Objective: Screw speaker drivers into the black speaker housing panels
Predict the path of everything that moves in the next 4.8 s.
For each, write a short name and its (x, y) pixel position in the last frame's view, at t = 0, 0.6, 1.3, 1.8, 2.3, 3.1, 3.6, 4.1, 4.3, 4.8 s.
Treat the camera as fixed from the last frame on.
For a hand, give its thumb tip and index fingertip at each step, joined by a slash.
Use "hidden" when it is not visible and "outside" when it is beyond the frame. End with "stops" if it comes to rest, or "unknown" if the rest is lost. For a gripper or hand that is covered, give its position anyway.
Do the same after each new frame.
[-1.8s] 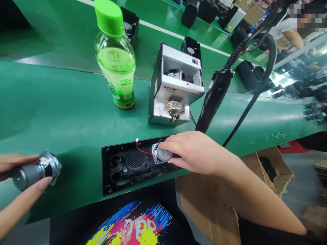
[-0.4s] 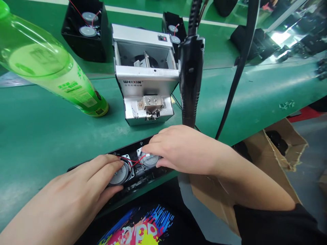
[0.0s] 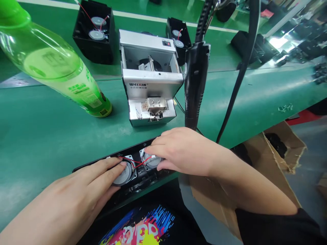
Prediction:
black speaker housing panel: (134, 174) (134, 174) (134, 174) (125, 164) (121, 165) (118, 167) (121, 166) (122, 166) (123, 165) (125, 163)
right hand: (158, 169)/(151, 155) (157, 159)/(151, 140) unknown

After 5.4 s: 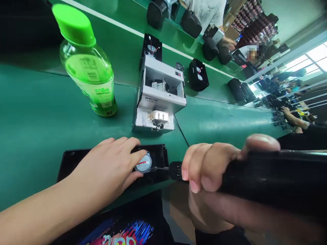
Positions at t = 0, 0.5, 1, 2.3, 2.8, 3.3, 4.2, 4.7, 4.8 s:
black electric screwdriver: (261, 179) (228, 178) hidden (256, 202) hidden hidden (178, 131) hidden (168, 144)
black speaker housing panel: (115, 167) (112, 166) (115, 169) (116, 170) (117, 173) (115, 175) (117, 174) stops
left hand: (133, 168)/(142, 158) (133, 170)/(141, 160) (135, 170)/(142, 158) (135, 166)/(142, 160) (133, 197)/(142, 181) (128, 199)/(139, 185) (129, 195)/(139, 183) (129, 193)/(139, 182) (126, 191)/(138, 183)

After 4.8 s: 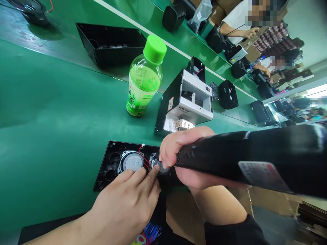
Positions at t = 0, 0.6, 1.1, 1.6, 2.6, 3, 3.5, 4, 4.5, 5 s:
black electric screwdriver: (243, 157) (302, 163) outside (297, 147) (230, 203) (231, 206) hidden hidden outside (290, 147)
black speaker housing panel: (139, 168) (141, 168) (146, 167) (143, 168) (144, 167) (144, 167) (142, 171) (140, 169) stops
left hand: (148, 188)/(156, 183) (149, 188)/(156, 181) (134, 162)/(142, 158) (137, 166)/(142, 157) (138, 166)/(141, 162) (139, 166)/(140, 162) (132, 170)/(136, 164) (123, 168)/(132, 157) (125, 164)/(133, 154) (125, 166)/(136, 157)

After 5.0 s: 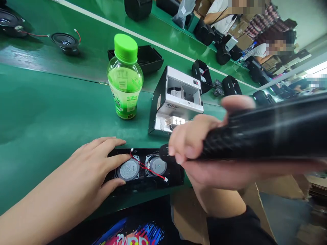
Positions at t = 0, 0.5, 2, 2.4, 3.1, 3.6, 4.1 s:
black electric screwdriver: (258, 134) (231, 119) hidden hidden hidden (209, 215) hidden

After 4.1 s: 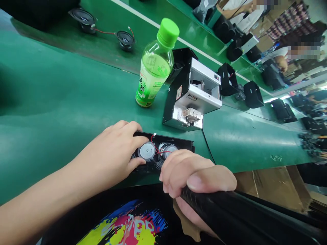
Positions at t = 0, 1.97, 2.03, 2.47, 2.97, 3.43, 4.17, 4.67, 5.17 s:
black electric screwdriver: hidden hidden hidden outside (293, 81) (225, 86) (220, 89) (228, 92) (216, 92)
black speaker housing panel: (153, 154) (151, 155) (153, 154) (162, 154) stops
left hand: (138, 157)/(147, 145) (138, 155)/(147, 145) (139, 153)/(148, 144) (146, 167)/(146, 126) (146, 168)/(146, 122) (152, 168)/(149, 122) (151, 169)/(149, 121) (150, 169)/(150, 120) (147, 166)/(148, 121)

